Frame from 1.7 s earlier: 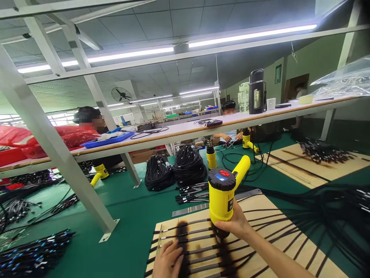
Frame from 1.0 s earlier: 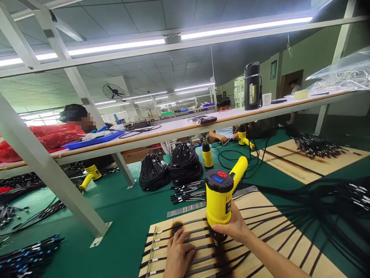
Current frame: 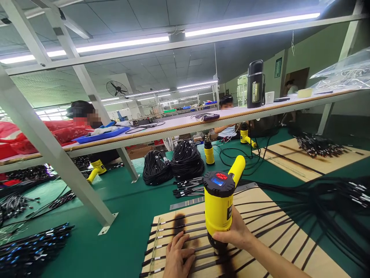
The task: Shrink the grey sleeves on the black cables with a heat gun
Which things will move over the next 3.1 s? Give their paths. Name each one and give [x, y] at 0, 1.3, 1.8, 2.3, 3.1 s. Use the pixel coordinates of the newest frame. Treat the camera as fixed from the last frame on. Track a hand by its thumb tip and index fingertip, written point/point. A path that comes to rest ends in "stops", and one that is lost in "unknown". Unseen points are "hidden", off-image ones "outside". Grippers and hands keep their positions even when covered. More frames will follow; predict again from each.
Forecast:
yellow and black heat gun: [220, 206] [226, 207] [225, 207] [226, 209] [228, 213]
left hand: [194, 255]/[197, 256] [194, 258]/[197, 262] [191, 261]/[194, 260] [190, 265]/[194, 268] [192, 265]/[193, 266]

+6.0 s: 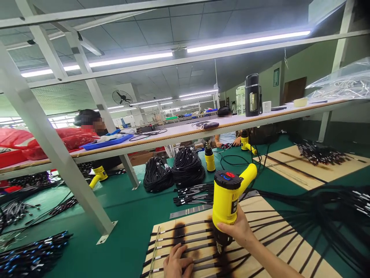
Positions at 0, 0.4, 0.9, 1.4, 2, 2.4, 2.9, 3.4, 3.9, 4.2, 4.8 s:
yellow and black heat gun: [227, 203] [229, 204] [240, 199] [246, 201] [234, 214] [227, 218] [231, 215] [234, 219] [233, 217] [232, 215] [233, 235]
left hand: [190, 264]/[194, 265] [196, 263]/[200, 264] [193, 255]/[197, 257] [198, 258]/[202, 261] [193, 274]/[196, 273] [194, 276]/[196, 276] outside outside outside outside outside
right hand: [217, 224]/[223, 204] [220, 225]/[225, 205] [226, 222]/[232, 203] [232, 230]/[235, 210] [223, 240]/[228, 218] [216, 246]/[221, 222] [220, 240]/[225, 216] [225, 249]/[228, 224] [223, 242]/[227, 218] [221, 242]/[227, 217] [224, 277]/[227, 240]

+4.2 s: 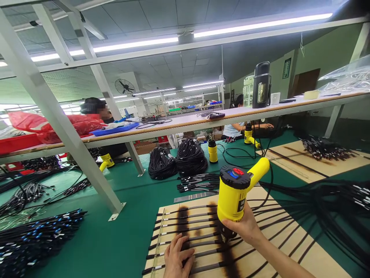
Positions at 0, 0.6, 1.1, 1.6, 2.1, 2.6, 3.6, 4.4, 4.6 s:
yellow and black heat gun: [234, 198] [234, 214] [234, 215] [237, 211] [237, 210] [238, 211] [245, 229] [243, 233] [243, 232]
left hand: [193, 254]/[196, 253] [194, 261]/[197, 260] [195, 262]/[198, 262] [197, 263]/[200, 264] [197, 263]/[199, 265] [197, 264]/[200, 267] outside outside outside
right hand: [223, 219]/[228, 199] [224, 246]/[228, 218] [225, 247]/[228, 220] [228, 242]/[231, 216] [228, 242]/[231, 214] [229, 242]/[231, 217] [237, 272]/[236, 238] [233, 273]/[232, 233] [231, 269]/[234, 230]

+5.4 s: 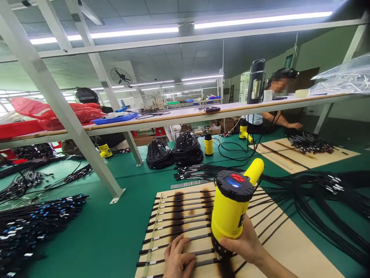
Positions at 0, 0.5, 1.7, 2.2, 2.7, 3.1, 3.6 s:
yellow and black heat gun: [232, 210] [232, 211] [237, 209] [238, 211] [235, 227] [231, 227] hidden
left hand: [194, 257]/[196, 263] [194, 265]/[198, 267] [195, 261]/[197, 265] [198, 272]/[201, 270] outside stops
right hand: [221, 242]/[221, 218] [221, 243]/[224, 215] [226, 241]/[223, 215] [227, 247]/[225, 220] [226, 270]/[224, 244] [224, 270]/[220, 243] unknown

